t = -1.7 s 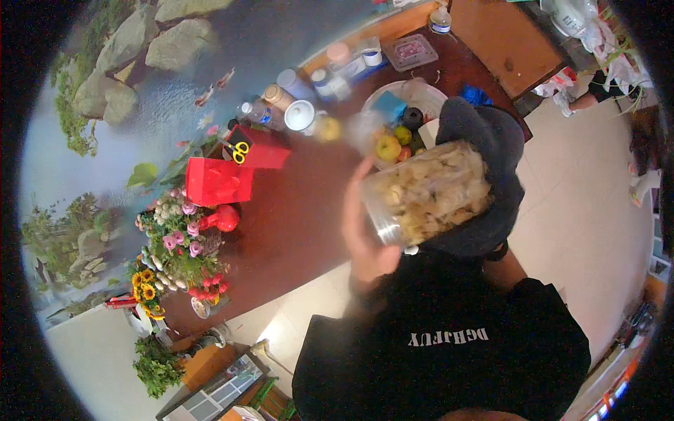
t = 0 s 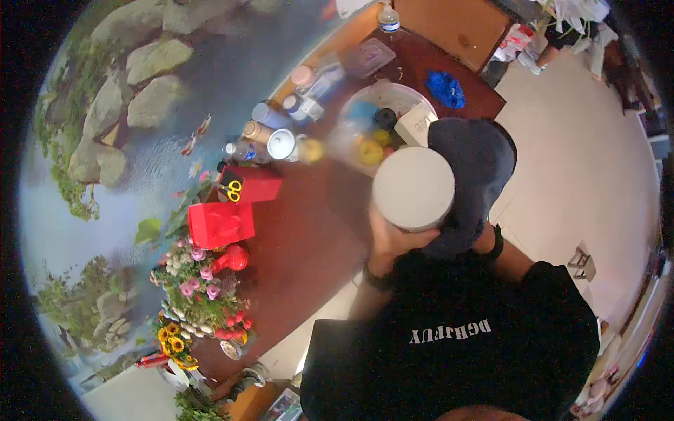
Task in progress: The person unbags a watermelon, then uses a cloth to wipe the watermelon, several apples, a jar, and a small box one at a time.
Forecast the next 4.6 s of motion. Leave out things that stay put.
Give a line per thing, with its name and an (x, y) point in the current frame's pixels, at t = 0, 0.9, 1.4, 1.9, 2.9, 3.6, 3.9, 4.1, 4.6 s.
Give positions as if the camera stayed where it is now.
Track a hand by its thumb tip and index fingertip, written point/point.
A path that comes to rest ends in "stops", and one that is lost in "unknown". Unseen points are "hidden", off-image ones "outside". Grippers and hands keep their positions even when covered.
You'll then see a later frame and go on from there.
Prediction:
clear snack jar with white lid: (414, 192) (432, 196) (380, 94) (393, 84) (401, 97) (405, 93) stops
gray and blue cloth: hidden (468, 182) (525, 173) (537, 200) (533, 198) (532, 199) (531, 194) (529, 190) (492, 170)
small white Lee box: (416, 124) (416, 124) (416, 124) (416, 124) (416, 124) (416, 124) (427, 125) (423, 126) (430, 147)
left hand: (436, 230)/(401, 171) (447, 206)/(429, 163) (401, 114)/(366, 92) (407, 100)/(387, 81) (405, 113)/(392, 85) (409, 125)/(397, 100) (430, 146)/(419, 110) (426, 147)/(417, 112) (443, 183)/(383, 131)

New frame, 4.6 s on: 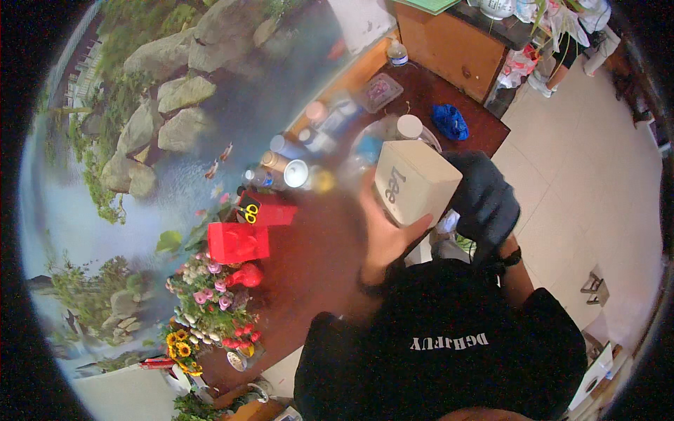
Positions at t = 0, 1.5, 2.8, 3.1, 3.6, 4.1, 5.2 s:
gray and blue cloth: (488, 200) (483, 206) (478, 214) (475, 213) (470, 215) (470, 201) (479, 207)
small white Lee box: (415, 182) (454, 235) (449, 246) (446, 245) (447, 249) (446, 229) (437, 211)
left hand: (431, 214)/(374, 168) (436, 268)/(466, 237) (432, 272)/(463, 237) (432, 269)/(460, 238) (434, 271)/(467, 245) (431, 261)/(452, 230) (430, 216)/(415, 192)
right hand: (501, 194)/(487, 180) (468, 212)/(462, 192) (464, 231)/(459, 208) (465, 237)/(458, 207) (461, 225)/(452, 206) (465, 222)/(459, 206) (452, 212)/(461, 176)

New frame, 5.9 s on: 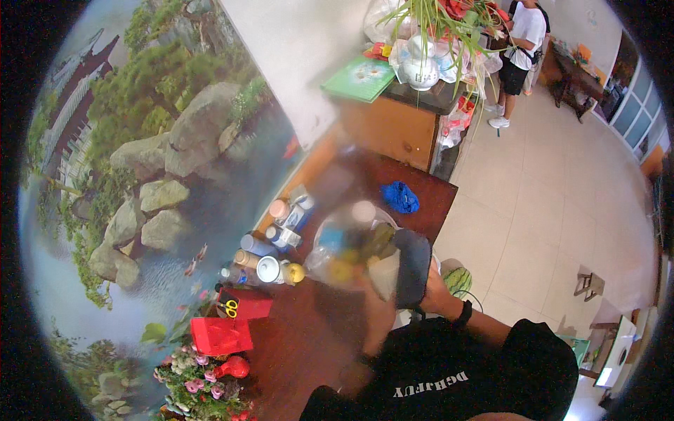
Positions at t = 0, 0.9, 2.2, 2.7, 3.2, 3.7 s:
gray and blue cloth: (413, 265) (448, 251) (475, 256) (478, 256) (477, 253) (469, 253)
small white Lee box: (384, 274) (387, 268) (385, 247) (388, 242) stops
left hand: (400, 287)/(367, 267) (382, 273)/(363, 263) (386, 256)/(368, 239) (383, 249)/(367, 238) (379, 241)/(363, 236) (380, 250)/(368, 238)
right hand: (403, 293)/(400, 268) (457, 259)/(456, 245) (478, 275)/(479, 263) (478, 272)/(480, 260) (480, 271)/(482, 259) (474, 272)/(476, 258)

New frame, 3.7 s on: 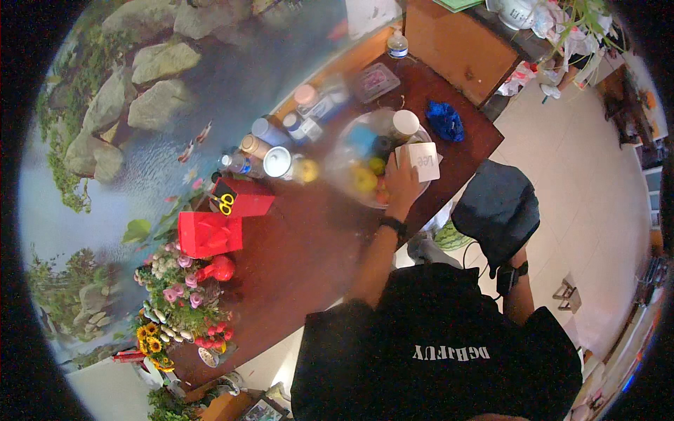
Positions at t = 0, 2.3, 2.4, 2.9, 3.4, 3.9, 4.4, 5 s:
gray and blue cloth: (497, 210) (490, 240) (489, 240) (490, 238) (486, 233) (470, 237) (465, 227) (467, 215)
large yellow apple: (364, 180) (440, 260) (444, 268) (446, 272) (445, 268) (442, 254) (442, 226) (430, 225)
left hand: (413, 169)/(404, 152) (438, 272)/(446, 257) (421, 291)/(441, 234) (420, 303)/(440, 235) (421, 298)/(438, 239) (452, 260)/(451, 237) (443, 244)/(452, 209) (427, 236)/(435, 206)
right hand: (496, 231)/(500, 218) (431, 262)/(444, 210) (430, 262)/(442, 211) (436, 264)/(447, 217) (442, 257)/(449, 214) (465, 236)/(466, 205) (433, 227)/(434, 194) (465, 220)/(464, 201)

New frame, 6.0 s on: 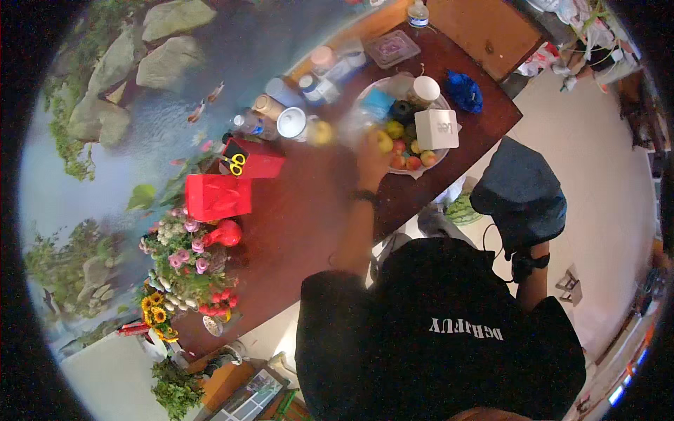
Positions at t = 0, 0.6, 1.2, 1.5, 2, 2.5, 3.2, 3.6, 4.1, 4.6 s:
gray and blue cloth: (520, 193) (519, 190) (406, 178) (364, 221) (381, 183) (339, 243) (350, 217) (344, 226) (337, 248) (358, 231)
left hand: (394, 150)/(378, 130) (342, 154)/(330, 146) (369, 233)/(351, 220) (371, 254)/(350, 243) (399, 211)/(389, 200) (331, 268)/(323, 265) (343, 239)/(340, 223) (337, 256)/(332, 239) (327, 266)/(325, 258) (362, 253)/(359, 248)
right hand: (525, 224)/(525, 213) (518, 211)/(519, 199) (423, 193)/(413, 182) (378, 234)/(361, 227) (396, 202)/(390, 189) (349, 259)/(340, 246) (368, 233)/(355, 217) (356, 240)/(342, 225) (347, 258)/(329, 248) (365, 248)/(360, 242)

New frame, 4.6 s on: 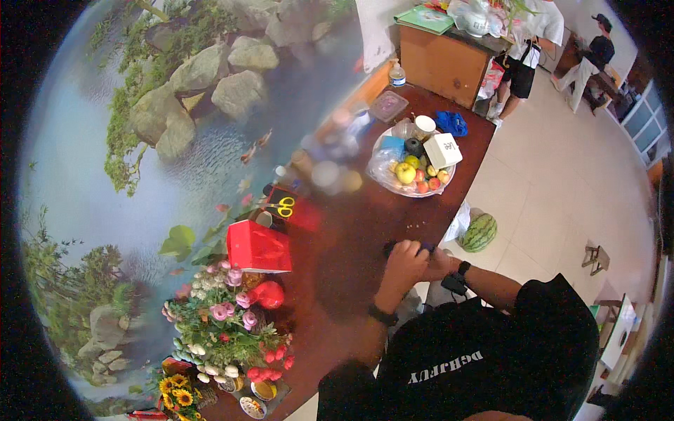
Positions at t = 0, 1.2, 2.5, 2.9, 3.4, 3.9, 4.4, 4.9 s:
gray and blue cloth: (411, 249) (430, 235) (448, 221) (436, 225) (475, 208) (509, 202) (498, 189) (507, 198)
large yellow apple: (404, 173) (404, 173) (404, 173) (404, 173) (404, 173) (407, 175) (438, 179) (485, 184)
left hand: (424, 261)/(420, 257) (431, 280)/(430, 273) (450, 261)/(452, 243) (467, 246)/(470, 228) (424, 211)/(425, 207) (414, 179)/(404, 167) (442, 180)/(424, 164) (494, 209)/(468, 164)
right hand: (418, 269)/(411, 266) (425, 252)/(420, 234) (444, 240)/(450, 212) (461, 227)/(451, 235) (483, 209)/(480, 207) (509, 211)/(511, 204) (492, 201)/(497, 179) (483, 189)/(480, 155)

